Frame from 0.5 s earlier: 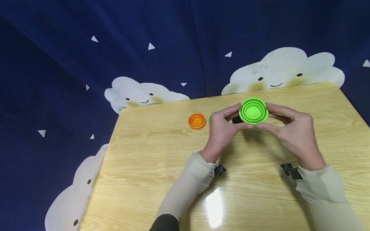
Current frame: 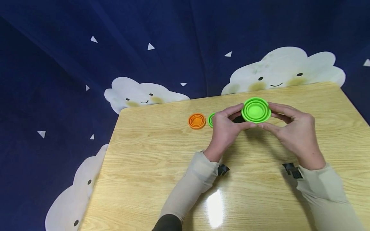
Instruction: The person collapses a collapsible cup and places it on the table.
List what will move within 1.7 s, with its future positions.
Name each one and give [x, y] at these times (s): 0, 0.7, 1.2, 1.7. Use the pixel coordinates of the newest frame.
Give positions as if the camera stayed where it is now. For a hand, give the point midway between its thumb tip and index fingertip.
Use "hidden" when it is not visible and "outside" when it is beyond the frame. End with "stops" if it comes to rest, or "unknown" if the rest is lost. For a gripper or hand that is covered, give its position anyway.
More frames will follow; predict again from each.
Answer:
green collapsible cup: [256, 110] [265, 112] [270, 115] [270, 118]
left hand: [251, 114] [262, 115] [269, 120] [268, 126]
right hand: [265, 115] [273, 116] [278, 119] [277, 122]

